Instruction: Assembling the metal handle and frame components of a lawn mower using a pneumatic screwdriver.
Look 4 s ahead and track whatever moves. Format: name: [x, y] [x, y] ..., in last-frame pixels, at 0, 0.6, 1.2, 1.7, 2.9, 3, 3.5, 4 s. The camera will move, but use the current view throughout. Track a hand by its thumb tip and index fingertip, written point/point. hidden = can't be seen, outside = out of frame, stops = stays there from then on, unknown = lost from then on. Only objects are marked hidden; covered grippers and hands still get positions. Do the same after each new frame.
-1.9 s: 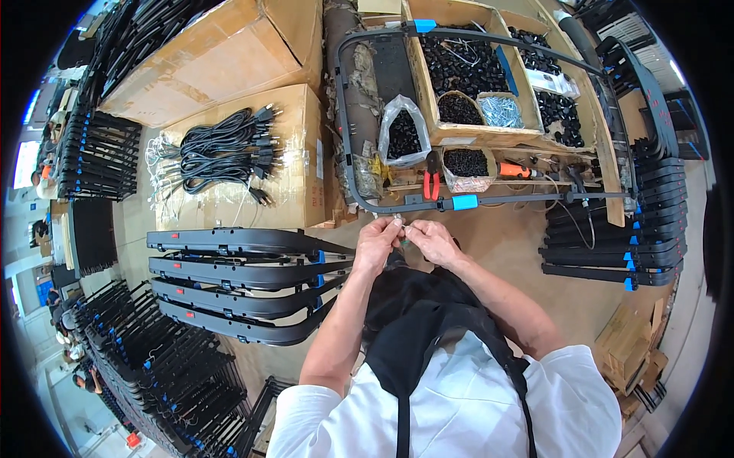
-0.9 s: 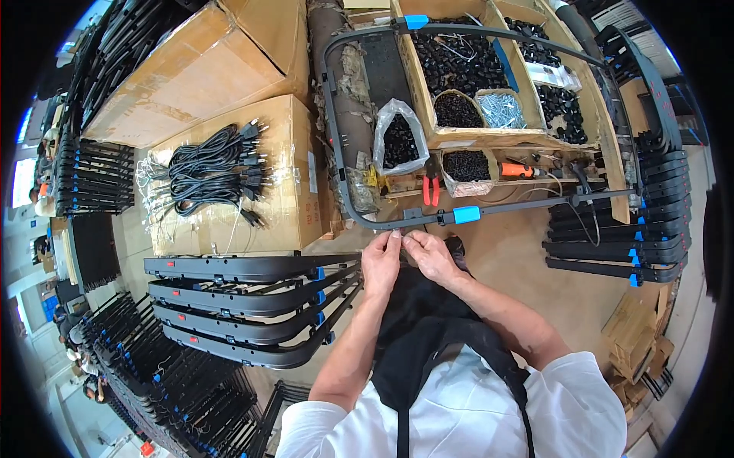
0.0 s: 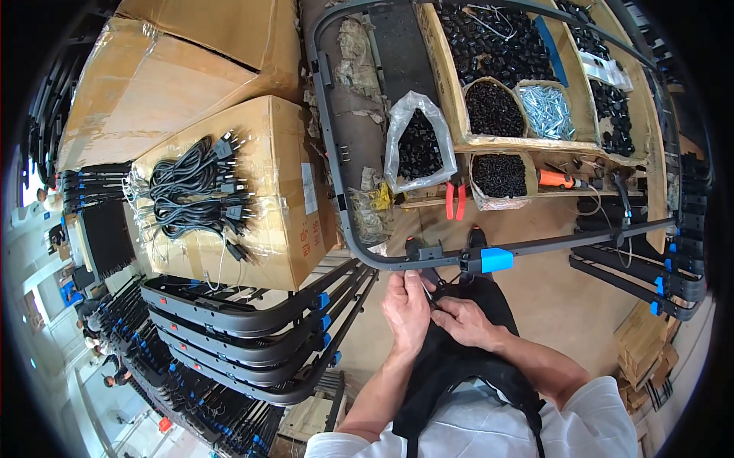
black power cord with white wire leads: [434, 302] [431, 300] [430, 290] [415, 272] [418, 204] [411, 201] [397, 215] [396, 204]
left hand: [413, 271]/[423, 275] [409, 271]/[416, 280] [408, 284]/[392, 270] [432, 303]/[432, 296] [415, 265]/[422, 258] [412, 262]/[419, 256] stops
right hand: [435, 317]/[433, 313] [437, 312]/[434, 310] [431, 301]/[426, 304] [416, 289]/[423, 287] [411, 100]/[408, 118] [404, 121]/[407, 137] [373, 181]/[391, 194] [427, 126]/[430, 127]

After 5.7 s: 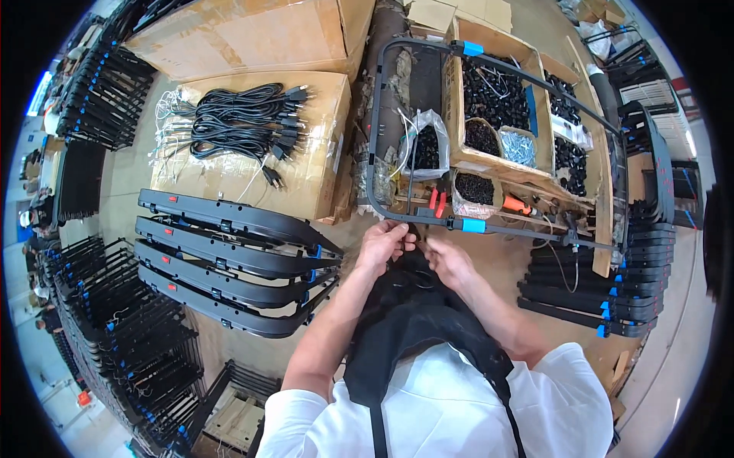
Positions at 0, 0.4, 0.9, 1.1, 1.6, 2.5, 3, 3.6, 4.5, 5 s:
black power cord with white wire leads: [411, 187] [417, 193] [396, 207] [385, 212] [374, 246] [412, 189] [427, 197] [446, 206] [454, 212] [479, 142]
red-handled pliers: [438, 198] [438, 198] [438, 198] [438, 198] [438, 198] [438, 198] [433, 233] [422, 256] [426, 262] [415, 267]
small black cord clip: [420, 242] [408, 236] [400, 235] [397, 235] [398, 234] hidden hidden hidden hidden hidden
left hand: [405, 225]/[408, 228] [405, 225]/[408, 233] [399, 238]/[400, 233] [396, 241]/[397, 233] [399, 239]/[400, 236] [400, 241]/[404, 242] [401, 234]/[406, 236] [400, 229]/[404, 233] [391, 226]/[400, 226] [405, 187]/[389, 179]
right hand: [430, 242]/[427, 242] [413, 228]/[406, 228] [404, 237]/[400, 232] [400, 229]/[396, 224] [405, 237]/[401, 230] [426, 223]/[436, 201] [421, 242]/[434, 233] [422, 271]/[429, 243] [415, 281]/[425, 234] [405, 277]/[412, 234]

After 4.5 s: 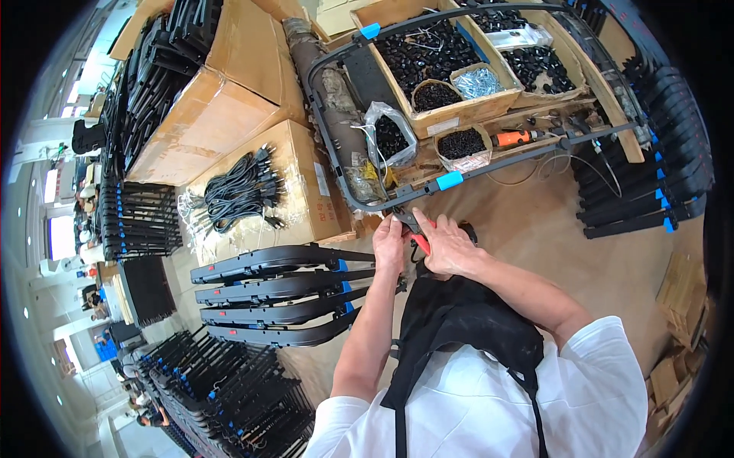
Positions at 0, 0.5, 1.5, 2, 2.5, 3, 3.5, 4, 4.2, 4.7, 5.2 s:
black power cord with white wire leads: [382, 181] [384, 147] stops
red-handled pliers: [416, 235] [403, 241] [417, 231] [436, 241] [461, 175] [430, 179] stops
black vented plastic cover: hidden hidden hidden hidden hidden [114, 100] [84, 100] [342, 108] [354, 123] [348, 128] [342, 138]
left hand: [395, 217]/[404, 213] [384, 179]/[372, 178] [393, 175]/[385, 183] [396, 175]/[389, 185] [330, 141]/[327, 143] [124, 127]/[111, 133] [95, 134]/[92, 139] [358, 188]/[360, 180] [340, 209]/[341, 201] [346, 156]/[345, 150] [378, 72]/[379, 70]
right hand: [433, 257]/[423, 210] [421, 256]/[406, 215] [428, 249]/[430, 219] [445, 250]/[446, 234] [436, 195]/[440, 193] [480, 201]/[479, 202] [502, 209]/[496, 203] [370, 113]/[373, 109] [372, 134]/[376, 132] [370, 152]/[373, 147] [363, 161]/[369, 154]

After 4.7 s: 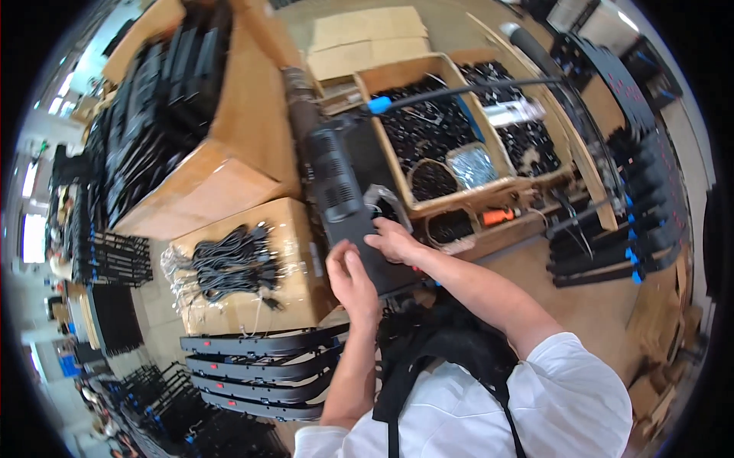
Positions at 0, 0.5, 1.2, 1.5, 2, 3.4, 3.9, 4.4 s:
orange pneumatic screwdriver: [498, 215] [498, 215] [498, 215] [498, 215] [496, 212] [502, 208] [431, 185] [341, 189]
handful of small black screws: hidden hidden hidden hidden [447, 232] [429, 231] [395, 221] [380, 247]
left hand: [353, 251]/[350, 242] [393, 167]/[392, 162] [448, 242]/[458, 226] [448, 242]/[448, 235] [452, 223]/[453, 229] [415, 213]/[425, 214] [378, 211]/[394, 207] [365, 238]/[380, 235]
right hand: [368, 235]/[370, 228] [360, 243]/[364, 233] [506, 277]/[501, 282] [494, 227]/[489, 233] [488, 212]/[491, 222] [484, 221]/[481, 188] [415, 200]/[412, 168] [332, 209]/[323, 182]

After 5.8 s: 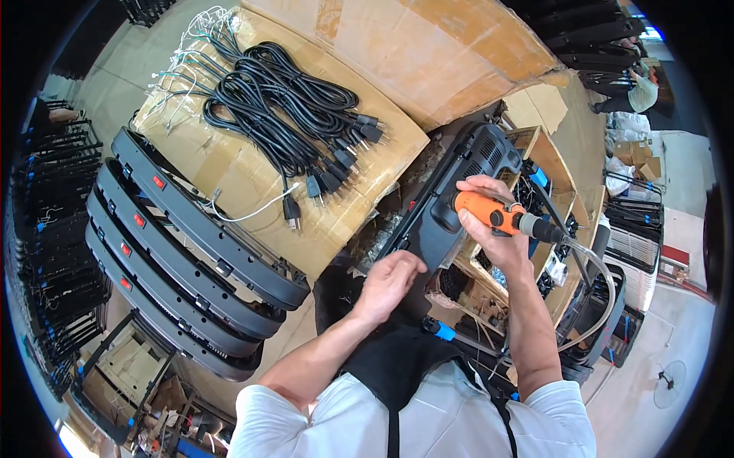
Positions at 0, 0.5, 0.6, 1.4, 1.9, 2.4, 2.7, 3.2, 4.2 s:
orange pneumatic screwdriver: [491, 213] [495, 213] [499, 212] [501, 211] [499, 210] [489, 207] [518, 280] [511, 349] [461, 383]
handful of small black screws: hidden hidden hidden hidden hidden hidden [409, 309] [417, 342] [406, 342]
left hand: [416, 258]/[421, 267] [409, 252]/[391, 250] [411, 254]/[394, 253] [413, 254]/[397, 252] [411, 254]/[395, 254] [399, 278]/[406, 277] [411, 286]/[424, 293] [424, 323]/[428, 331] [412, 316]/[419, 329]
right hand: [464, 214]/[471, 183] [467, 215]/[476, 182] [471, 216]/[481, 183] [473, 212]/[485, 180] [470, 212]/[482, 180] [465, 214]/[474, 181] [495, 283]/[511, 248] [495, 352]/[509, 324] [441, 378]/[461, 361]

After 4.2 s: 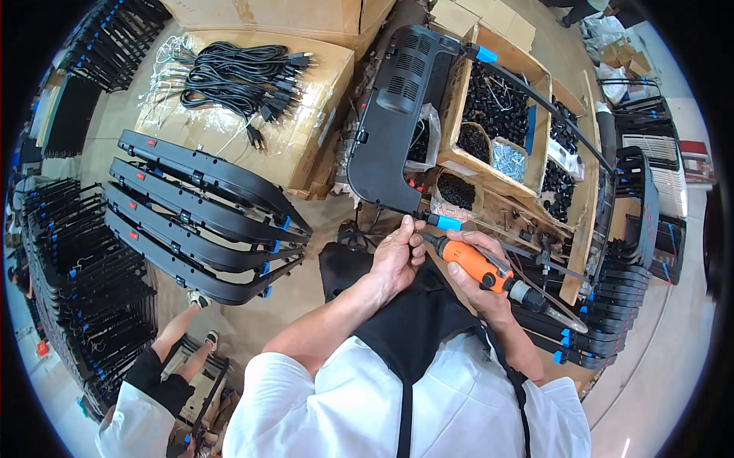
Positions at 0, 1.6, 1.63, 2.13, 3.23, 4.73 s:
orange pneumatic screwdriver: [478, 267] [453, 230] [450, 228] [420, 213] [429, 167] [527, 104]
handful of small black screws: [412, 247] [388, 233] [388, 233] [389, 242] [375, 192] [434, 143]
left hand: [408, 216]/[421, 230] [386, 207]/[397, 212] [385, 207]/[397, 212] [385, 220]/[399, 223] [362, 164]/[376, 165] [429, 116]/[441, 120]
right hand: [453, 267]/[466, 236] [425, 238]/[430, 202] [423, 236]/[428, 201] [397, 222]/[394, 199] [403, 182]/[403, 140] [503, 108]/[509, 80]

